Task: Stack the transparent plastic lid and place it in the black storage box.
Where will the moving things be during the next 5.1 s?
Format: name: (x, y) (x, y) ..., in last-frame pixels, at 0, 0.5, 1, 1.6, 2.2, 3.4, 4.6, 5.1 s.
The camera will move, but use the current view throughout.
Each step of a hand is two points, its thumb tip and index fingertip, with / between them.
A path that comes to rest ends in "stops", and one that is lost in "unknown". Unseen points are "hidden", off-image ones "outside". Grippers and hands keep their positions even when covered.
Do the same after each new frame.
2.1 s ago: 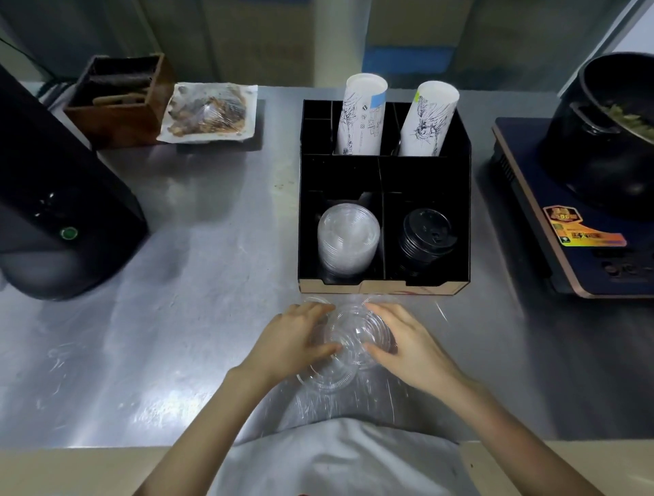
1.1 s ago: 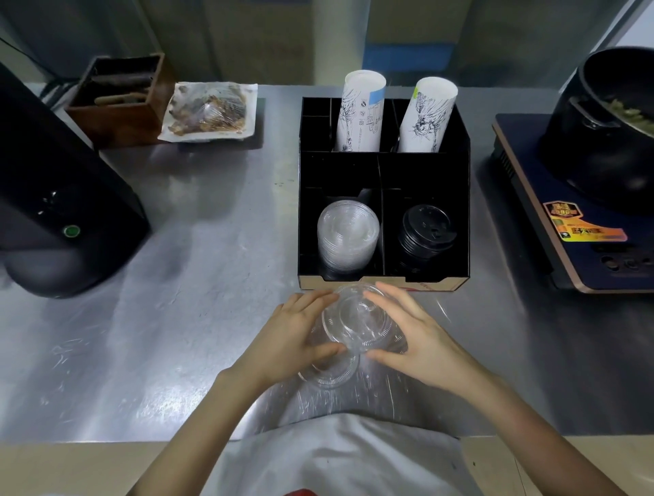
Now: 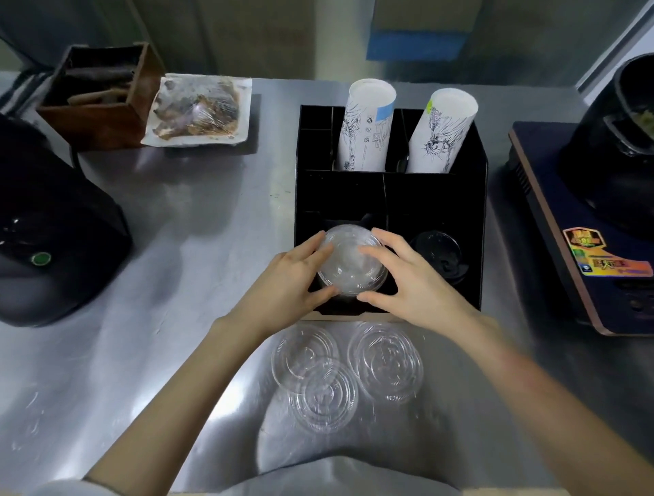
transparent plastic lid: (305, 358) (305, 358) (305, 358) (305, 358) (305, 358) (314, 355) (349, 260) (351, 254)
left hand: (337, 291)/(332, 247) (339, 277)/(330, 241) (340, 278)/(332, 236) (338, 296)/(338, 255) (324, 400)/(308, 341) (311, 391)/(306, 345) (343, 295)/(334, 245) (343, 285)/(340, 240)
right hand: (357, 294)/(355, 244) (357, 283)/(355, 238) (355, 283)/(354, 237) (357, 310)/(357, 267) (330, 409)/(325, 337) (326, 383)/(326, 333) (363, 291)/(364, 246) (366, 278)/(369, 238)

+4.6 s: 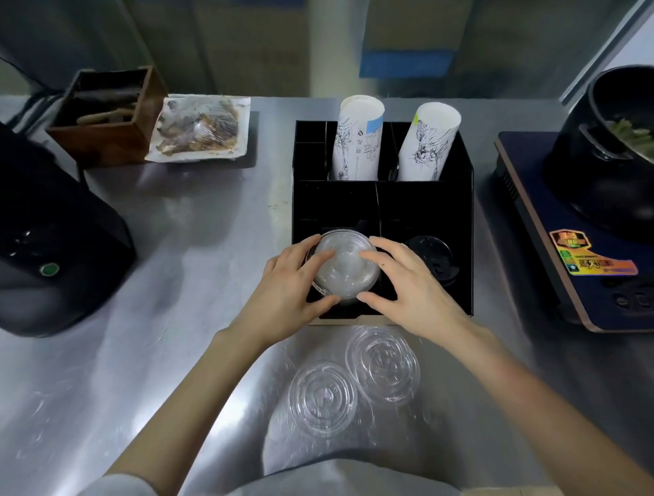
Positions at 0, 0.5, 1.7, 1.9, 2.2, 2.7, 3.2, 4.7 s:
transparent plastic lid: (323, 398) (323, 398) (323, 398) (323, 398) (323, 398) (324, 397) (324, 395) (347, 279)
left hand: (340, 297)/(330, 250) (339, 288)/(336, 246) (335, 297)/(331, 252) (332, 313)/(322, 272) (320, 365)/(314, 315) (327, 431)/(308, 366) (317, 438)/(307, 370) (338, 316)/(332, 254)
right hand: (358, 293)/(359, 251) (361, 281)/(363, 243) (360, 293)/(362, 249) (353, 311)/(352, 268) (339, 362)/(333, 313) (328, 425)/(320, 360) (334, 425)/(320, 361) (350, 313)/(351, 251)

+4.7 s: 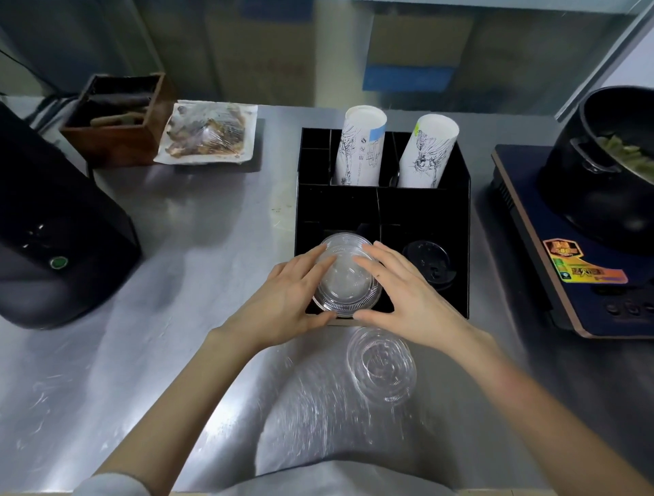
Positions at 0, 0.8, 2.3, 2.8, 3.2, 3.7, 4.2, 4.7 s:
transparent plastic lid: (347, 279) (346, 260) (347, 260) (347, 260) (347, 260) (347, 260) hidden hidden
transparent plastic lid: (380, 363) (380, 363) (384, 363) (382, 363) (374, 355) (363, 316) (347, 264) (348, 258)
left hand: (339, 313)/(333, 255) (329, 292)/(327, 250) (372, 392)/(369, 331) (368, 385)/(364, 332) (368, 390)/(358, 336) (353, 351)/(344, 301) (339, 296)/(326, 253) (339, 286)/(328, 247)
right hand: (350, 311)/(352, 252) (350, 285)/(351, 238) (389, 388)/(401, 330) (386, 391)/(398, 336) (386, 389)/(393, 334) (375, 355)/(379, 295) (361, 296)/(365, 245) (360, 284)/(366, 240)

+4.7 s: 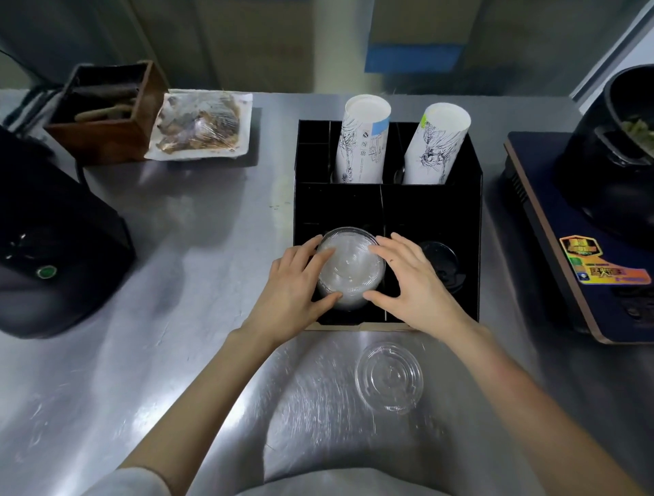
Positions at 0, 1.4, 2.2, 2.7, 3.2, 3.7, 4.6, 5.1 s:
transparent plastic lid: (389, 378) (389, 378) (389, 378) (392, 378) (389, 378) (375, 374) (353, 291) (350, 259)
left hand: (341, 294)/(329, 252) (347, 305)/(339, 255) (392, 409)/(394, 348) (389, 410)/(392, 353) (384, 409)/(387, 354) (376, 417)/(373, 357) (348, 334)/(341, 272) (341, 293)/(337, 240)
right hand: (362, 291)/(368, 243) (375, 303)/(382, 248) (413, 398)/(421, 351) (405, 417)/(411, 363) (399, 410)/(406, 361) (403, 384)/(403, 354) (384, 287)/(382, 267) (381, 253)/(375, 238)

